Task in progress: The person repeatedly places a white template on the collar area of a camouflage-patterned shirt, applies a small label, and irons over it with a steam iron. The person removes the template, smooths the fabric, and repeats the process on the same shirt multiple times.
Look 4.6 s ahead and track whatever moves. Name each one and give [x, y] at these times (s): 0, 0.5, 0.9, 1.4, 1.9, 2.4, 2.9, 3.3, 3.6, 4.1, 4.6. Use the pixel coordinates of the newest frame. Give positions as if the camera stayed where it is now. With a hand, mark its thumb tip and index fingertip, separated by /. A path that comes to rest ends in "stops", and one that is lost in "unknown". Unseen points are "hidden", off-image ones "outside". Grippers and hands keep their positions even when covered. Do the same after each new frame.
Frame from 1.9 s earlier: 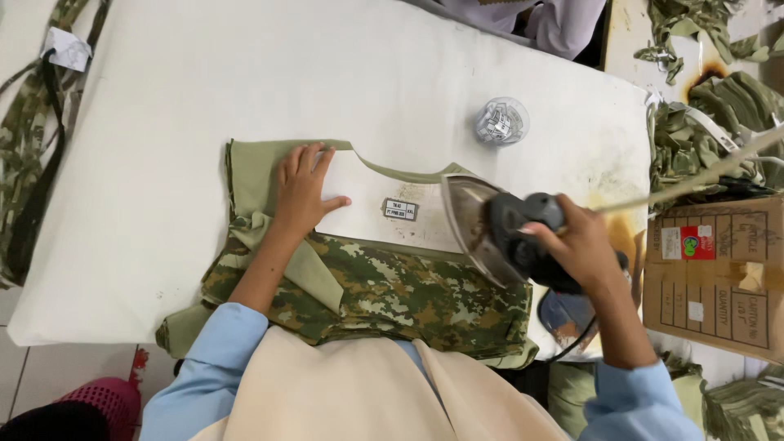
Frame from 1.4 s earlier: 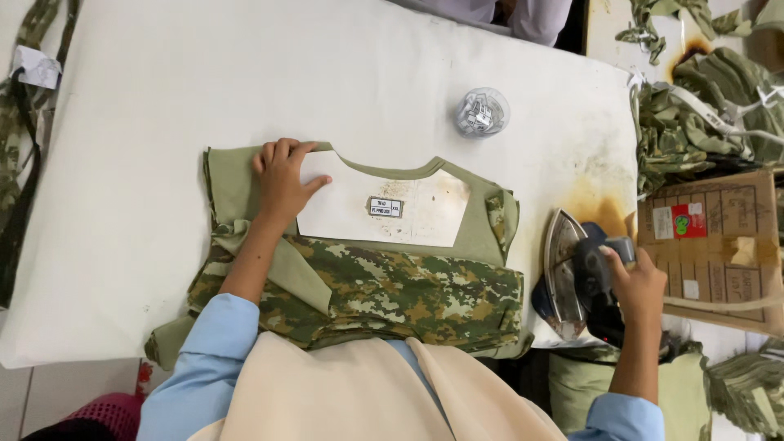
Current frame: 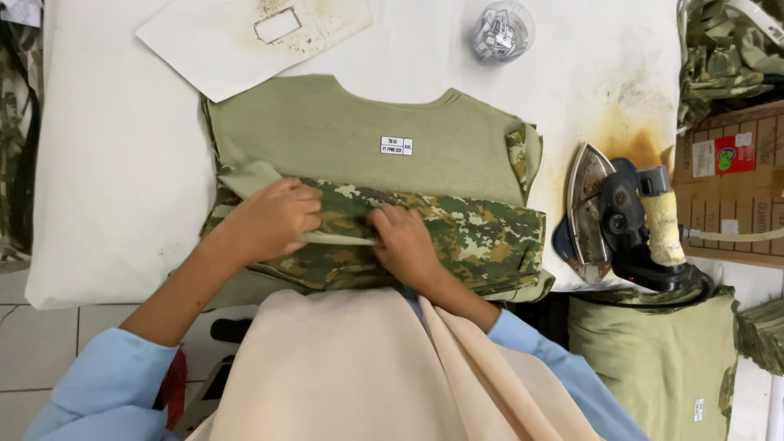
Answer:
white collar template: [260, 34] [260, 34] [260, 34] [260, 34] [260, 34] [331, 40] [369, 143] [386, 147] stops
green and camouflage shirt panel: [374, 239] [389, 153] [382, 150] [373, 152] stops
left hand: [306, 243]/[309, 227] [275, 113]/[277, 104] [320, 105]/[308, 93] [350, 152]/[326, 116] [328, 134]/[287, 90] [276, 118]/[241, 82] [348, 187]/[343, 111] [358, 185]/[346, 112] [354, 189]/[340, 109] [355, 186]/[345, 112] [353, 175]/[344, 112]
right hand: [374, 246]/[373, 225] [516, 138]/[513, 132] [461, 118]/[465, 105] [471, 149]/[503, 124] [346, 77]/[295, 34] [367, 108]/[346, 58] [423, 153]/[442, 113] [438, 152]/[458, 117] stops

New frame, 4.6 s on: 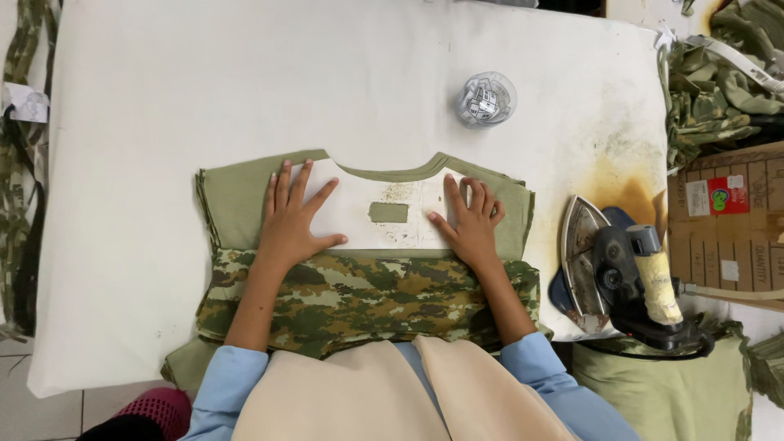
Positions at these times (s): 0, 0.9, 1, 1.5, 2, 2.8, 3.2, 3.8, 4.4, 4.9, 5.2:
small white size label: hidden hidden hidden hidden [500, 90] [393, 207] [392, 207] [387, 211] stops
right hand: [428, 214]/[448, 177] [490, 145]/[490, 140] [515, 101]/[510, 100] [508, 95]/[500, 93] [506, 95]/[504, 82] [404, 201]/[414, 199] [413, 229]/[390, 214] [409, 233]/[388, 219] [415, 230]/[395, 219] [622, 240]/[644, 260] [617, 242]/[637, 254]

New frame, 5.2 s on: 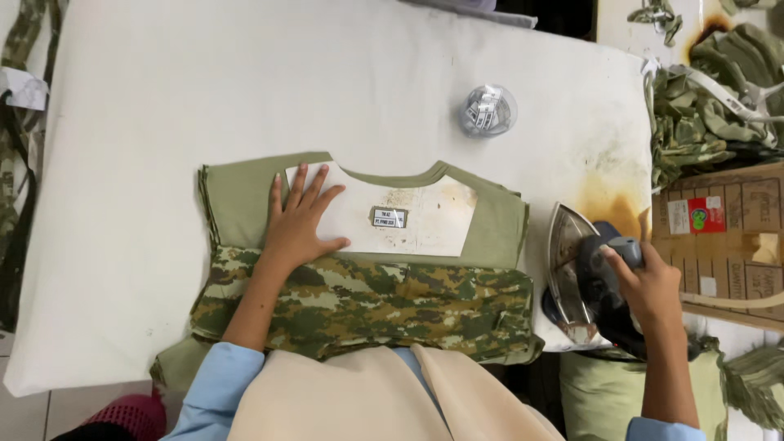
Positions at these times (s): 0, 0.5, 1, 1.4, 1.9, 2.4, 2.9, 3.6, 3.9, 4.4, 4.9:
steam iron: [600, 279] [440, 224] [434, 225] [581, 259] [612, 279] stops
white collar template: [376, 216] [376, 216] [376, 216] [376, 216] [379, 222] [270, 111] [270, 111] [270, 111] [270, 111] [315, 98] [383, 213]
green and camouflage shirt panel: [365, 304] [365, 304] [365, 304] [365, 304] [365, 304] [369, 299] [376, 302] [367, 222] stops
left hand: [347, 242]/[342, 187] [337, 241]/[342, 188] [322, 212]/[290, 160] [313, 196]/[297, 161] [300, 195]/[302, 191] [226, 99]/[198, 63] [262, 289]/[278, 274] [339, 215]/[342, 182] [352, 226]/[337, 172] [301, 194]/[281, 151] [348, 224]/[328, 157]
right hand: [608, 253]/[626, 265] [412, 242]/[425, 204] [410, 240]/[423, 208] [595, 224]/[605, 216] [644, 249]/[690, 236] [449, 328]/[449, 322] [520, 319]/[505, 292] [429, 221]/[448, 187] [382, 155]/[367, 122] [360, 170]/[335, 121] [418, 234]/[433, 192]

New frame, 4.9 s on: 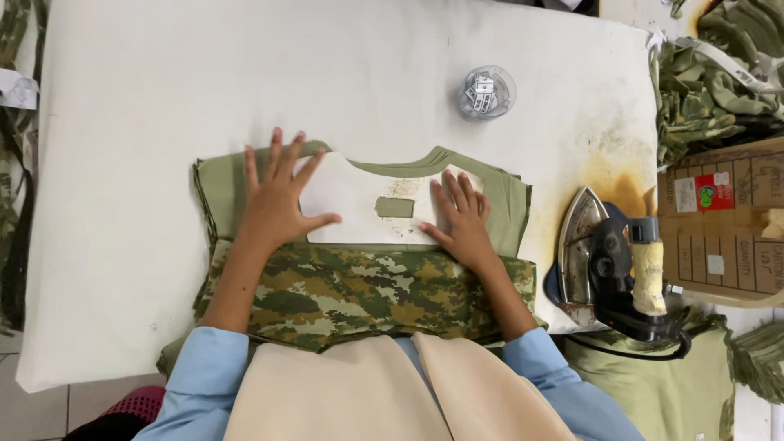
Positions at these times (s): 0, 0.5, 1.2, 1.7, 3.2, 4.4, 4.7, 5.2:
small white size label: hidden hidden hidden hidden [517, 92] [438, 149] [439, 148] [478, 100]
left hand: [346, 218]/[323, 152] [351, 237]/[334, 173] [348, 240]/[333, 170] [348, 239]/[333, 171] [347, 239]/[344, 179] unknown
right hand: [418, 226]/[431, 183] [410, 223]/[440, 174] [411, 224]/[442, 176] [411, 224]/[449, 177] [517, 87]/[524, 80] [451, 165]/[442, 160] [449, 157]/[444, 153] [485, 92]/[482, 94]

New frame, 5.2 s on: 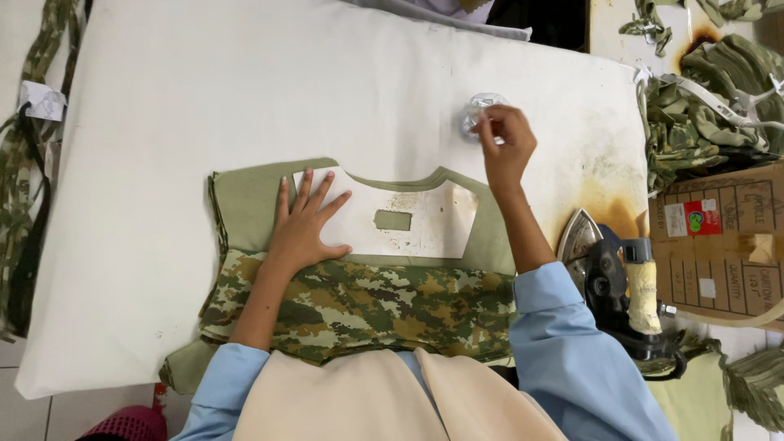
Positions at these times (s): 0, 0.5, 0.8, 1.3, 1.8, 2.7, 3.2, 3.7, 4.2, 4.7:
steam iron: [615, 282] [615, 282] [615, 282] [615, 282] [615, 282] [615, 282] [615, 282] [615, 282] [603, 281] [501, 231]
small white size label: hidden [499, 118] [518, 116] [399, 215] stops
right hand: [486, 114]/[483, 116] [494, 117]/[498, 117] [531, 114]/[530, 115] [412, 217]/[419, 203] [397, 238]/[390, 220] [396, 239]/[389, 218] [397, 240]/[389, 221] [440, 237]/[435, 221] [619, 243]/[627, 259] [489, 244]/[508, 208]

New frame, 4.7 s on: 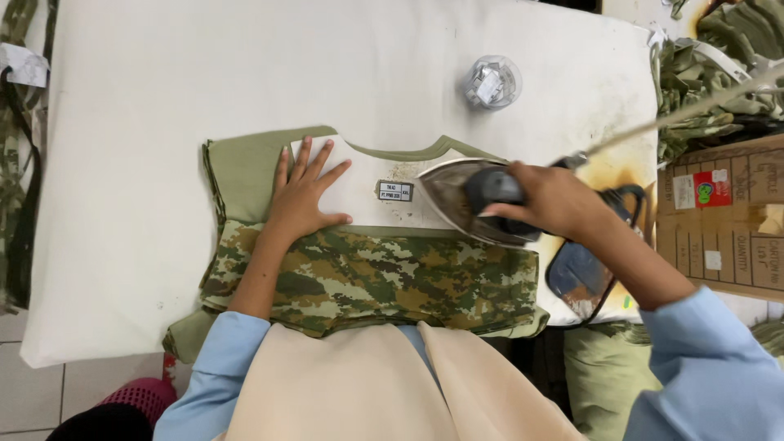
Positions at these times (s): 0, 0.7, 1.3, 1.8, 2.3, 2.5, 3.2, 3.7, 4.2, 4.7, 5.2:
steam iron: [505, 202] [434, 191] [589, 238] [615, 254] stops
white collar template: [380, 190] [380, 190] [380, 190] [372, 170] [266, 93] [266, 93] [266, 93] [266, 93] [253, 85] [316, 49] [397, 194]
green and camouflage shirt panel: [371, 278] [371, 278] [371, 278] [371, 278] [378, 280] [375, 279] [386, 186] [367, 198] stops
left hand: [350, 222]/[349, 164] [312, 189]/[314, 156] [314, 180]/[288, 137] [257, 127]/[261, 125] [350, 172]/[359, 184] [416, 296]/[423, 277] [269, 121]/[278, 109] [297, 185]/[253, 148] [343, 180]/[342, 152] [319, 146]/[286, 112] [335, 133]/[327, 134]
right hand: [492, 216]/[512, 180] [408, 209]/[419, 175] [597, 209]/[614, 206] [635, 227]/[685, 217] [456, 303]/[455, 298] [463, 282]/[465, 289] [527, 160]/[536, 147] [473, 144]/[480, 115] [321, 116]/[289, 83] [359, 91]/[364, 75] [423, 222]/[429, 214]

